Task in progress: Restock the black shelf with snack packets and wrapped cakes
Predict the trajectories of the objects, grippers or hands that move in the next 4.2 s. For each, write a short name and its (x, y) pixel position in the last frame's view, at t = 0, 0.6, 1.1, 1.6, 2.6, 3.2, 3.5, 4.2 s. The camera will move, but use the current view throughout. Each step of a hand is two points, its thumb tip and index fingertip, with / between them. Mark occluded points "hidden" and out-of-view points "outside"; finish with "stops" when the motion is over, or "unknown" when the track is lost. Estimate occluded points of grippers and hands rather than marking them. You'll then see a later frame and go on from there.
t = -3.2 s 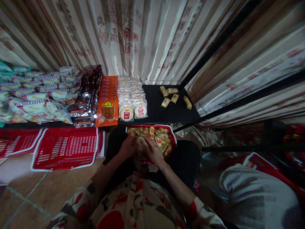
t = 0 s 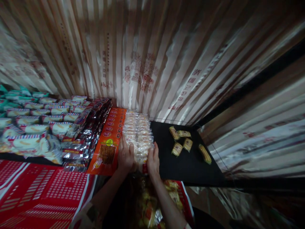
left hand: (131, 145)/(125, 136) (126, 134)/(124, 129) unknown
right hand: (153, 148)/(156, 143) (161, 136)/(155, 132) (156, 126)/(149, 125) (146, 112)/(145, 111) (138, 112)/(137, 113) (138, 112)/(137, 112) (138, 111)/(137, 111) (137, 113)/(137, 114)

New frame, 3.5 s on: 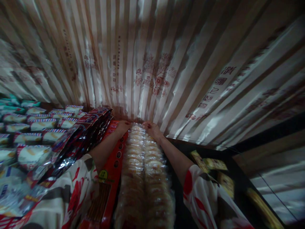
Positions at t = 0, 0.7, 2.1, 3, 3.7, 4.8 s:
left hand: (132, 126)/(132, 126) (133, 125)/(132, 127) (132, 127)/(130, 131) (132, 130)/(132, 131) (131, 135)/(129, 136) (130, 141)/(129, 142)
right hand: (144, 126)/(143, 125) (143, 128)/(142, 130) (142, 131)/(141, 133) (142, 131)/(141, 132) (142, 137)/(142, 137) (144, 134)/(142, 135)

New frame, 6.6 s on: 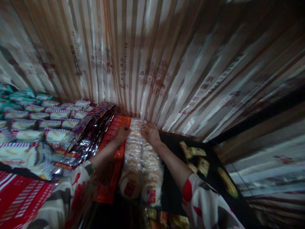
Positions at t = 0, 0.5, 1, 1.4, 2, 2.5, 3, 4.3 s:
right hand: (142, 131)/(141, 130) (141, 135)/(140, 135) (142, 133)/(141, 135) (142, 134)/(141, 134) (139, 139)/(139, 139) (139, 138)/(139, 139) (140, 137)/(139, 137) (138, 141)/(138, 142)

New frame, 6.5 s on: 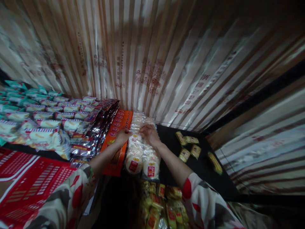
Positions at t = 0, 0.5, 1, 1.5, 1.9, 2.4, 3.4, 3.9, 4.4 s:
left hand: (131, 133)/(131, 134) (131, 136)/(130, 136) (130, 136)/(131, 137) (129, 136)/(128, 137) (131, 143)/(132, 144) (130, 141)/(130, 141) (130, 145)/(130, 146) (128, 146)/(126, 148) (127, 151)/(128, 153)
right hand: (141, 133)/(140, 133) (141, 134)/(141, 134) (141, 138)/(141, 137) (142, 137)/(141, 138) (141, 137)/(140, 136) (142, 142)/(141, 143) (140, 144)/(140, 143) stops

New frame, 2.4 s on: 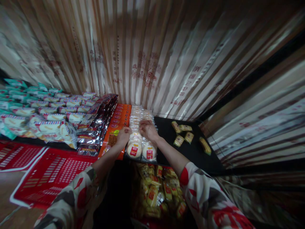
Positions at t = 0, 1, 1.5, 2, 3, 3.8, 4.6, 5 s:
left hand: (130, 131)/(130, 131) (130, 134)/(131, 135) (129, 135)/(127, 136) (128, 139)/(129, 141) (137, 120)/(138, 118) (145, 109)/(145, 110) stops
right hand: (141, 131)/(140, 132) (139, 132)/(139, 131) (140, 133)/(140, 134) (140, 133)/(140, 133) (154, 116)/(151, 114) (152, 111)/(151, 111) stops

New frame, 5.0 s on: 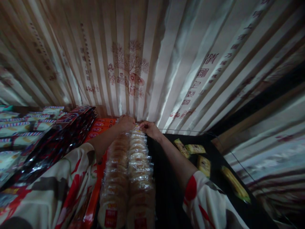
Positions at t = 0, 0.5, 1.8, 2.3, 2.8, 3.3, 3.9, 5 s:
left hand: (133, 125)/(135, 126) (134, 125)/(133, 127) (133, 127)/(134, 129) (132, 127)/(134, 127) (134, 131)/(133, 133) (133, 131)/(133, 132) (131, 134)/(131, 136) (132, 139)/(131, 140)
right hand: (141, 128)/(139, 128) (143, 125)/(143, 124) (142, 131)/(144, 133) (140, 134)/(141, 135) (142, 133)/(144, 133) (141, 139)/(142, 139) (144, 137)/(145, 135) (143, 141)/(143, 142)

